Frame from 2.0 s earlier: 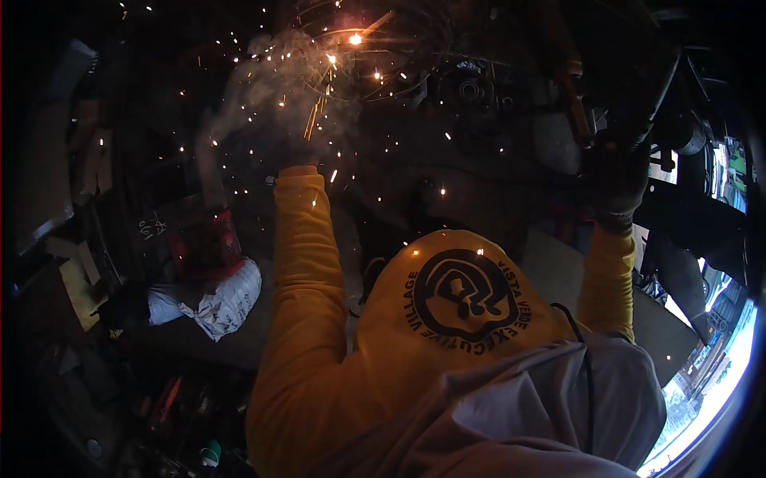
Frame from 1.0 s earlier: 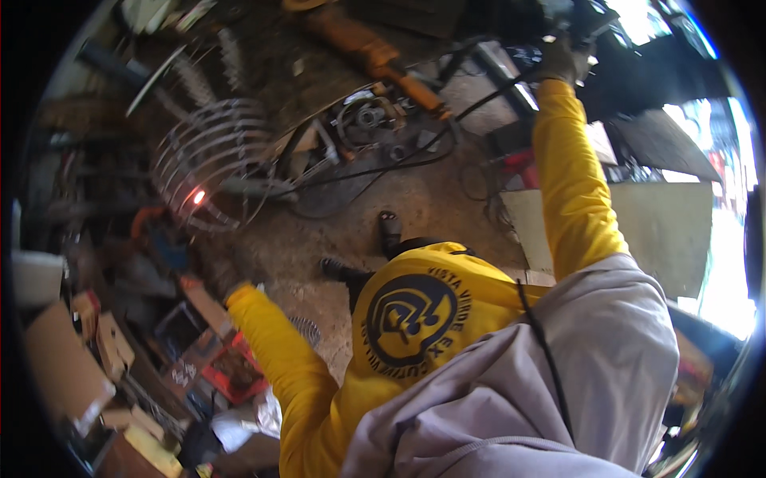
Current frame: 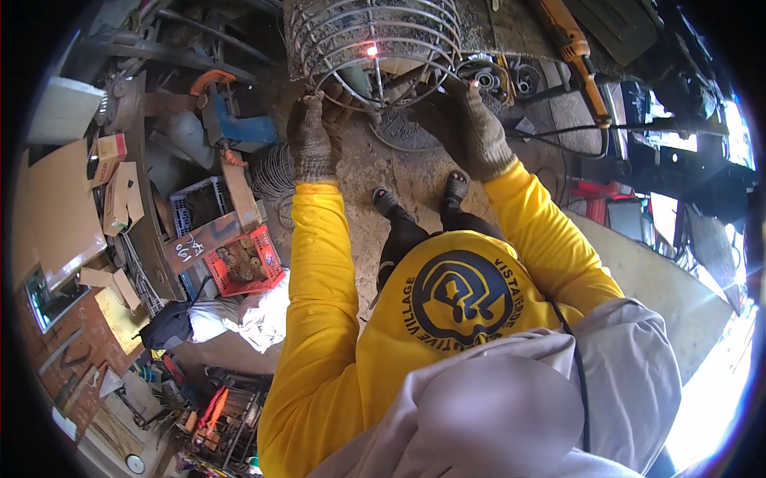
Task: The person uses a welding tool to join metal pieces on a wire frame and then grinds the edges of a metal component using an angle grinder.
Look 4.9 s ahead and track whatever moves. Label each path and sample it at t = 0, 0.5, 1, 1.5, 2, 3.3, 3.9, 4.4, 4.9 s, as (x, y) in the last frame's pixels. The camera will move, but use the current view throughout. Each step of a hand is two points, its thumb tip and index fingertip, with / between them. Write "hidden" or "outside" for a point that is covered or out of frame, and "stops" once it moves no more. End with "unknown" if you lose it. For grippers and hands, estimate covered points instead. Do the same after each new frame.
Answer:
right hand: (477, 84)/(436, 77) (482, 79)/(430, 70) (452, 87)/(436, 72) (459, 89)/(460, 80) (459, 86)/(460, 79) (466, 85)/(469, 70) (607, 130)/(608, 115) (671, 128)/(679, 149) (672, 108)/(672, 121)

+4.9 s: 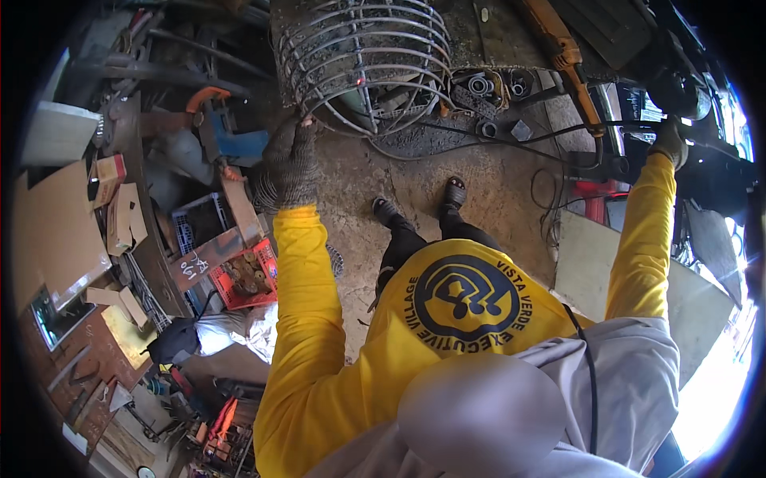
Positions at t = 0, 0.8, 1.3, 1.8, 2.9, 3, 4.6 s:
welding electrode holder with rod: (677, 127) (683, 158) (627, 134) (609, 122) stops
right hand: (669, 110)/(670, 122) (654, 188)/(663, 163) (603, 189)/(622, 153) (592, 180)/(613, 142) stops

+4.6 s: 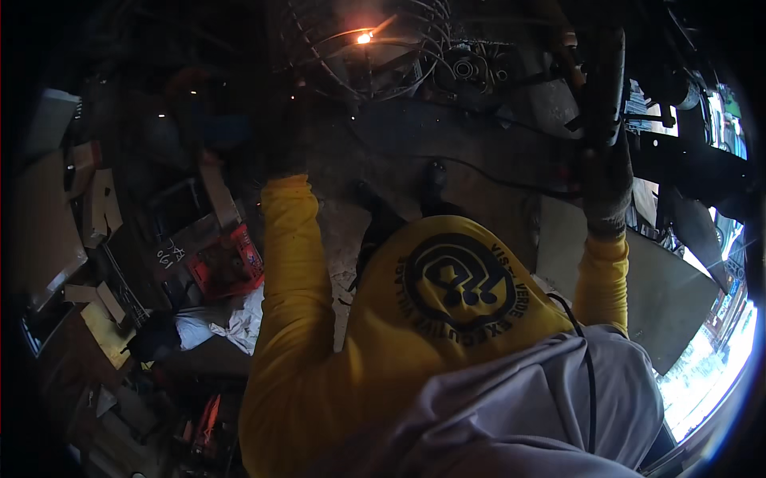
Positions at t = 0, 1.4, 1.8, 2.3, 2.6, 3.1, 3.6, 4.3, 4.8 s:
left hand: (301, 89)/(297, 77) (305, 91)/(299, 81) (299, 91)/(295, 82) (297, 90)/(298, 82) (305, 97)/(305, 88) (286, 96)/(288, 75) (306, 90)/(294, 72) (306, 94)/(297, 78) (300, 90)/(295, 77)
right hand: (586, 148)/(605, 115) (584, 146)/(601, 117) (583, 150)/(593, 121) (581, 147)/(587, 133) (582, 151)/(588, 139) (588, 150)/(597, 123) (582, 147)/(589, 123) (588, 153)/(604, 125) (580, 149)/(595, 115)

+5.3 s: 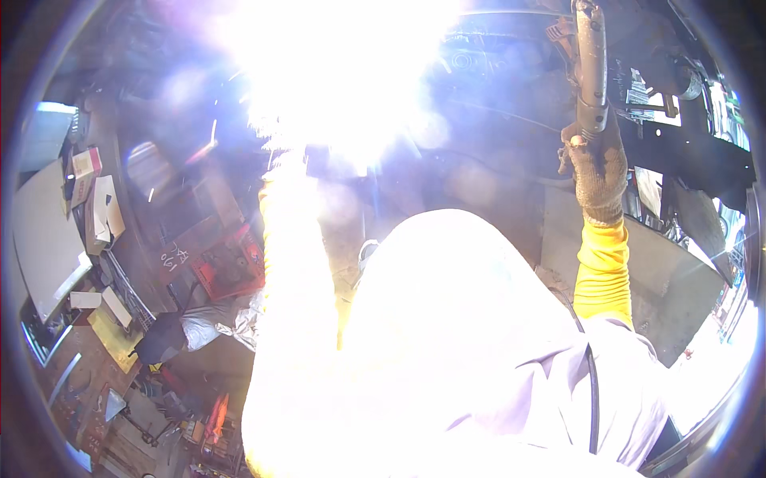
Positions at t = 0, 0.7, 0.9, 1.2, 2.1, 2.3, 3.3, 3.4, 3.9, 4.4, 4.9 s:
round wire cage frame: (353, 35) (350, 35) (350, 39) (328, 33) (330, 36) (331, 35) (332, 37) stops
welding electrode holder with rod: (590, 76) (626, 87) (653, 107) (706, 151) (654, 91) (639, 87) stops
left hand: (293, 90)/(290, 77) (287, 96)/(283, 82) (281, 97)/(277, 84) (279, 80)/(273, 68) (275, 93)/(270, 87) (275, 90)/(270, 83) (261, 92)/(289, 76) stops
right hand: (574, 136)/(581, 116) (599, 124)/(616, 109) (632, 137)/(647, 124) (679, 144)/(688, 142) (650, 83)/(661, 95) (651, 92)/(662, 95) (432, 53)/(385, 51) (429, 53)/(385, 52) (420, 62)/(389, 57) (415, 60)/(388, 56) (413, 61)/(387, 55)

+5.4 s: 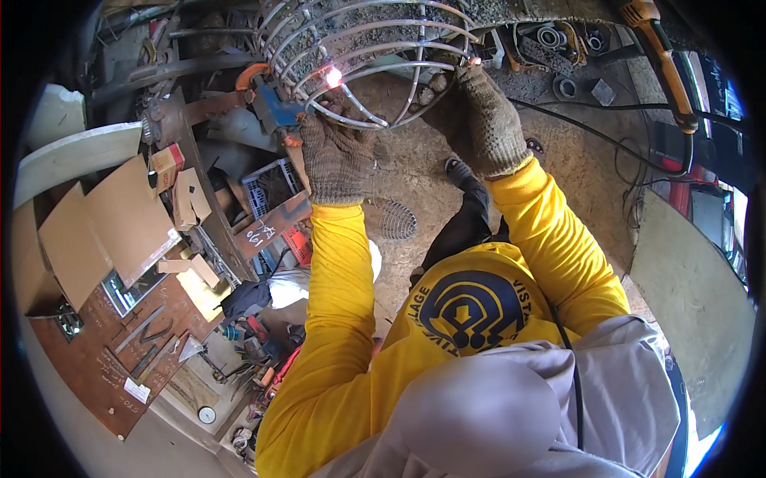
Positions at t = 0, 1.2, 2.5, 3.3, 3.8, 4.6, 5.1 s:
left hand: (301, 114)/(318, 94) (335, 94)/(351, 77) (324, 100)/(339, 86) (320, 98)/(333, 82) (320, 97)/(338, 83) (412, 226)/(412, 230) (402, 195)/(404, 195)
right hand: (472, 65)/(447, 64) (494, 56)/(450, 47) (481, 60)/(458, 53) (487, 58)/(447, 49) (485, 56)/(452, 46) (578, 260)/(575, 266) (562, 225)/(561, 222)

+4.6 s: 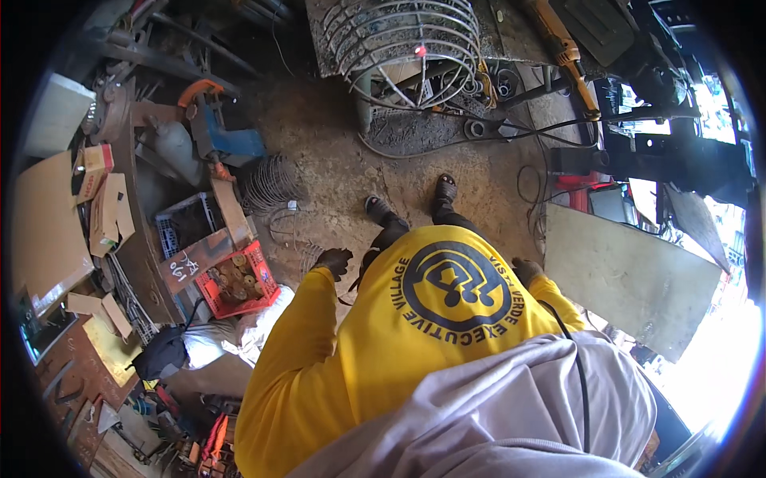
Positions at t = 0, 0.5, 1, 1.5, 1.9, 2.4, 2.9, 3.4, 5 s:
left hand: (352, 251)/(350, 257) (348, 216)/(346, 219) (352, 278)/(347, 274) (390, 258)/(380, 256) (352, 259)/(349, 253) (354, 184)/(350, 181) (458, 210)/(451, 203) unknown
right hand: (510, 255)/(509, 262) (497, 222)/(494, 223) (501, 252)/(496, 252) (509, 265)/(504, 267) (506, 251)/(501, 254) (489, 279)/(485, 279) (405, 337)/(400, 335) (471, 368)/(466, 363) (576, 389)/(575, 386)

